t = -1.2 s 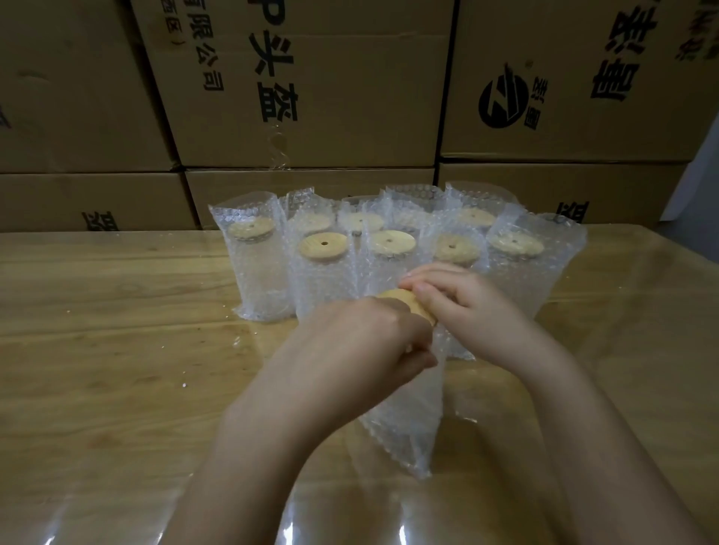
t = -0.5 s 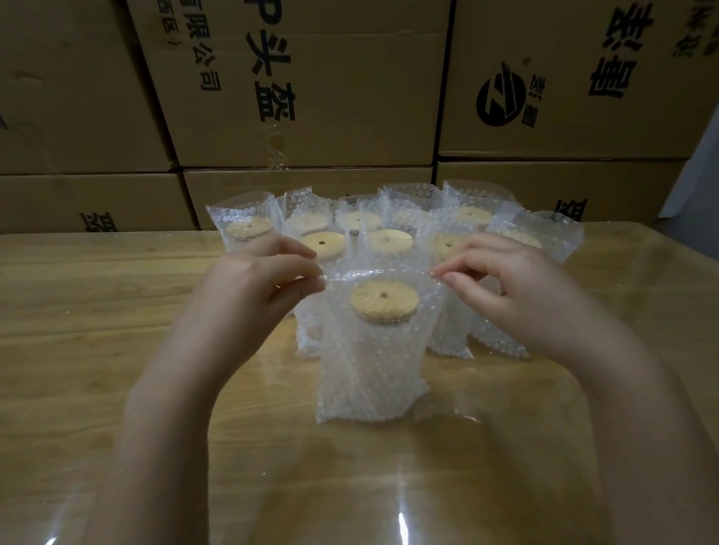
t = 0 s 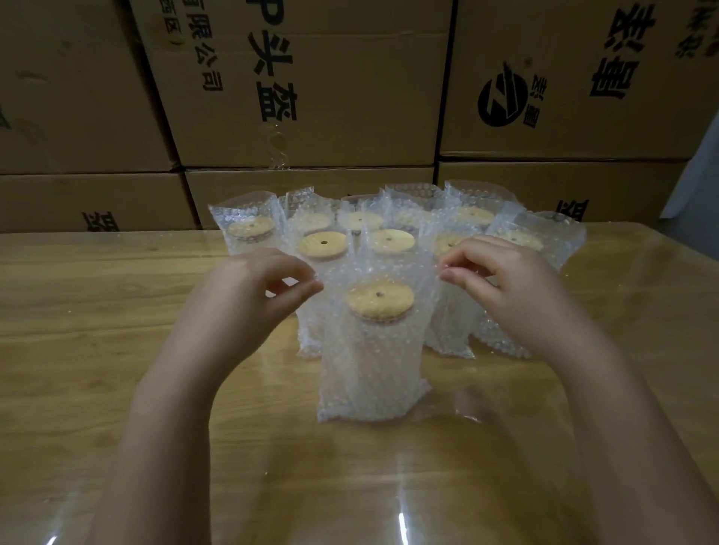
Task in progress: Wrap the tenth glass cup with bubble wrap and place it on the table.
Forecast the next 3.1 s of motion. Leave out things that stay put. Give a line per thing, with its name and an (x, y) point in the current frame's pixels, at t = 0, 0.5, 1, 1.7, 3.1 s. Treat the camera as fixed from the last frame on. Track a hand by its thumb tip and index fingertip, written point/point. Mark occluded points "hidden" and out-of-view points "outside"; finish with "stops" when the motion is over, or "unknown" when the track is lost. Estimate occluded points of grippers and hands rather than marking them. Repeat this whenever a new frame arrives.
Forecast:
bubble-wrapped glass cup with wooden lid: (375, 344) (372, 344) (379, 355) (341, 350) (266, 295)
left hand: (324, 283)/(319, 284) (315, 279)/(319, 277) (384, 414)/(350, 326) (362, 395)/(325, 338) (296, 314)/(249, 279)
right hand: (439, 270)/(432, 273) (443, 270)/(436, 273) (449, 271)/(450, 258) (425, 346)/(406, 358) (433, 340)/(416, 353)

